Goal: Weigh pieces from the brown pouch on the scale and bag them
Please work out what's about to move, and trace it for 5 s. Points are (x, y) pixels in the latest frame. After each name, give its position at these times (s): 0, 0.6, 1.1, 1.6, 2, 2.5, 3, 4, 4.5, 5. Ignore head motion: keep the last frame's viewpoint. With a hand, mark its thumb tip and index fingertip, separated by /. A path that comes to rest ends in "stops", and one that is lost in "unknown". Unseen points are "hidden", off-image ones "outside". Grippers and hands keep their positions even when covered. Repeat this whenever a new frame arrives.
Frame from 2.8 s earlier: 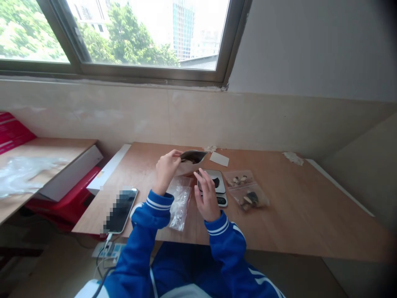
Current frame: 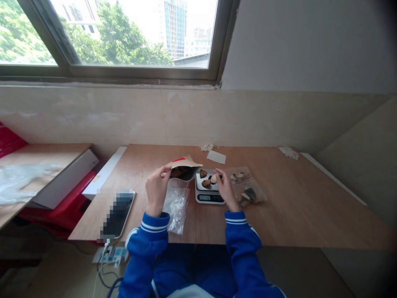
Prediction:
brown paper pouch: (183, 169) (183, 170) (182, 171) (182, 172) (181, 173) (180, 169) (178, 163) (176, 155) stops
long orange dried peel piece: hidden hidden hidden hidden (204, 182) (219, 184) stops
left hand: (171, 171)/(172, 170) (171, 173)/(172, 172) (172, 180)/(174, 178) (171, 180)/(173, 177) (169, 178)/(171, 175) (167, 164)/(167, 162) (162, 157)/(160, 156) (186, 212)/(184, 212) (182, 203)/(181, 209) (178, 204)/(176, 211)
right hand: (216, 174)/(214, 169) (216, 166)/(216, 164) (175, 179)/(170, 175) (182, 183)/(172, 177) (208, 187)/(207, 181) (225, 187)/(228, 182) (224, 174)/(221, 171) (233, 198)/(227, 192) (218, 192)/(214, 186) (204, 176)/(201, 171)

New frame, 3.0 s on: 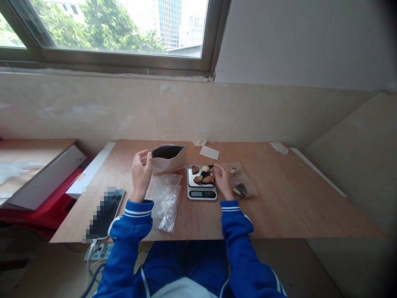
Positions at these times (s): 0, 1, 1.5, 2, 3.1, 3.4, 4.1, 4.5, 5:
brown paper pouch: (169, 160) (166, 151) stops
brown dried peel piece: (195, 170) (195, 170) (195, 170) (195, 169) (226, 193) stops
long orange dried peel piece: (208, 180) (208, 180) (208, 180) (208, 180) (208, 180) (208, 180) (210, 179) (224, 184) (224, 186)
left hand: (151, 154)/(149, 152) (177, 208)/(175, 209) (173, 200)/(171, 206) (169, 201)/(167, 209) stops
right hand: (216, 170)/(213, 166) (224, 193)/(219, 188) (209, 189)/(205, 182) (195, 172)/(193, 167) (222, 193)/(224, 188) (215, 177)/(212, 172) (208, 178)/(206, 172) (221, 181)/(221, 178) (215, 180)/(210, 176)

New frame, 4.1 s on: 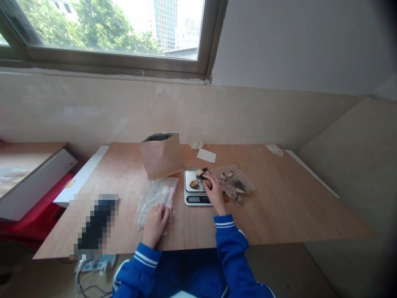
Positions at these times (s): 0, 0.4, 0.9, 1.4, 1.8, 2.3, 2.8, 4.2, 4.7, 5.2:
brown paper pouch: (163, 156) (163, 156) (163, 156) (163, 156) (163, 156) (163, 156) (163, 156) (168, 180) stops
brown dried peel piece: (226, 198) (226, 198) (225, 198) (225, 197) (218, 189) (203, 184) stops
long orange dried peel piece: (208, 184) (222, 188) (222, 190) stops
left hand: (167, 208)/(165, 215) (167, 208)/(165, 215) (168, 208)/(165, 215) (167, 208)/(165, 215) (167, 208)/(165, 216) (168, 208)/(166, 216) (151, 156)/(146, 149) (160, 195)/(160, 192) stops
right hand: (206, 183)/(203, 176) (219, 185)/(219, 181) (212, 184)/(208, 180) (223, 197)/(222, 190) (216, 190)/(217, 183) (212, 187)/(209, 182) (223, 203)/(221, 194) (164, 184)/(161, 178) (164, 184)/(162, 178) (170, 193)/(161, 186)

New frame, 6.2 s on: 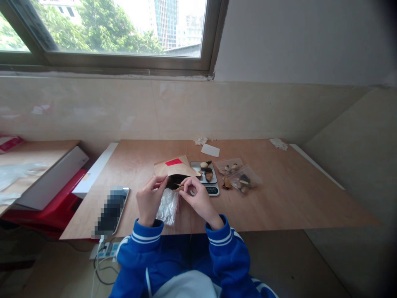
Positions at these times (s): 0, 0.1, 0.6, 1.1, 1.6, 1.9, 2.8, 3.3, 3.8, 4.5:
brown paper pouch: (175, 171) (174, 170) (171, 169) (174, 169) (171, 169) (171, 170) (163, 150) stops
clear zip bag: (167, 206) (167, 206) (167, 206) (167, 206) (167, 206) (167, 206) (167, 206) (169, 193) (181, 172) (178, 176)
thin dried peel sliver: (181, 188) (185, 187) (196, 165) stops
left hand: (168, 179)/(167, 179) (165, 178)/(164, 179) (157, 176)/(155, 177) (164, 176)/(162, 177) (164, 181)/(162, 182) (166, 182)/(165, 183) (161, 176)/(159, 175) (176, 196)/(175, 201) (169, 176)/(166, 179) (172, 172)/(170, 178)
right hand: (180, 190)/(186, 192) (187, 191)/(193, 192) (200, 165)/(200, 164) (199, 184)/(194, 182) (171, 186)/(165, 182) (173, 186)/(166, 184) (180, 202)/(179, 202) (179, 195)/(180, 196) (200, 179)/(197, 180) (208, 173)/(207, 174)

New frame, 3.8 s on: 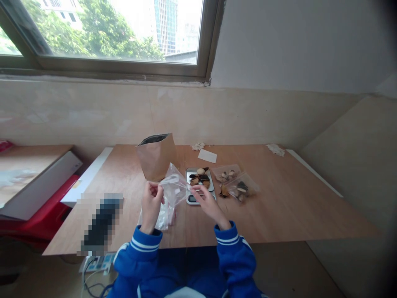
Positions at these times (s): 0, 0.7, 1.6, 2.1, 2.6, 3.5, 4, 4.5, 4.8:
clear zip bag: (173, 185) (169, 188) (163, 189) (165, 189) (166, 189) (169, 192) (167, 193) (162, 195) (165, 197)
pale round dried piece: (201, 171) (201, 171) (201, 171) (201, 171) (201, 171) (191, 173) (183, 174) (177, 196) (179, 197)
brown dried peel piece: (206, 184) (206, 183) (169, 193) hidden hidden hidden hidden hidden hidden
rounded brown dried peel piece: (194, 181) (194, 181) (191, 181) (197, 182) (171, 184) (174, 188) (172, 185) (171, 189) (175, 185)
right hand: (195, 189)/(192, 188) (204, 181)/(204, 182) (189, 180)/(188, 174) (195, 179)/(193, 178) (174, 173)/(174, 172) (197, 173)/(197, 167) (182, 176)/(183, 167) (182, 196)/(190, 179) (181, 193)/(181, 184)

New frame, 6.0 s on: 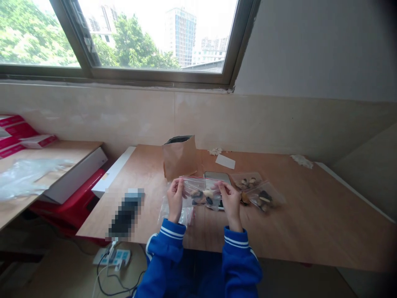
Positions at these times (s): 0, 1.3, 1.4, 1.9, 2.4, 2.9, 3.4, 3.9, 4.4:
clear zip bag: (202, 194) (215, 207) (213, 208) (212, 209) (207, 211) (203, 212) (209, 211) (209, 215) (206, 216)
pale round dried piece: hidden (219, 209) (217, 209) (217, 211) (213, 213) (208, 213) (215, 213) (214, 217) (213, 216)
rounded brown dried peel piece: (197, 195) (207, 209) (205, 210) (204, 209) (200, 211) (196, 211) (201, 211) (201, 215) (200, 216)
left hand: (183, 180)/(185, 183) (202, 195)/(202, 196) (199, 196)/(198, 199) (198, 197)/(198, 200) (190, 197)/(193, 202) (185, 197)/(187, 201) (196, 202)/(196, 201) (196, 202)/(196, 201) (190, 201)/(191, 202)
right hand: (219, 182)/(215, 185) (232, 199)/(227, 198) (230, 200)/(226, 198) (230, 203)/(226, 201) (223, 203)/(219, 201) (218, 204)/(216, 203) (225, 202)/(219, 202) (224, 206)/(218, 202) (221, 205)/(216, 206)

